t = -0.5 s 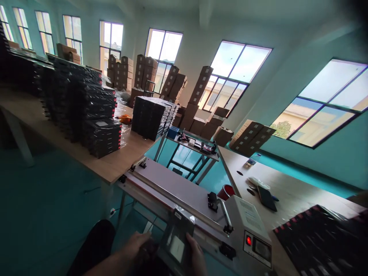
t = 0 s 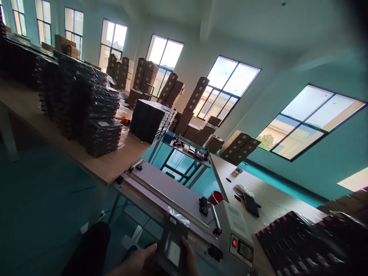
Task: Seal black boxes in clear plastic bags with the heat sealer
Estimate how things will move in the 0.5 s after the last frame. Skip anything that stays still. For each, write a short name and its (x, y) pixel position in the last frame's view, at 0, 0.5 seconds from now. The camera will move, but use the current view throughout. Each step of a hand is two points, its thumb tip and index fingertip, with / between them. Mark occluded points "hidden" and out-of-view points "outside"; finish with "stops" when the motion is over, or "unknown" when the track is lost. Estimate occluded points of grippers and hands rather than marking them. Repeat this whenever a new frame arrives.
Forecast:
left hand: (158, 241)/(162, 259) (163, 246)/(167, 252)

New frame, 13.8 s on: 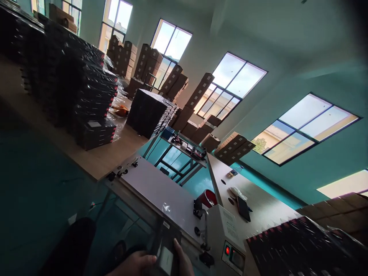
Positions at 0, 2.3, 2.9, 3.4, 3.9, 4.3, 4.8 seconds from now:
black box in clear plastic bag: (166, 251) (356, 234) hidden hidden hidden hidden hidden
black box in clear plastic bag: (99, 125) hidden hidden (146, 224) (131, 274) outside outside

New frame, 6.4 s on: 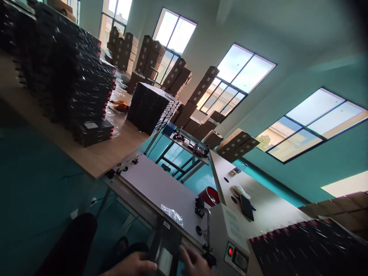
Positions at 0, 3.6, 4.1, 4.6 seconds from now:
black box in clear plastic bag: (95, 126) (90, 134) (138, 253) outside
left hand: (156, 263)/(161, 267) (98, 144)/(102, 138) unknown

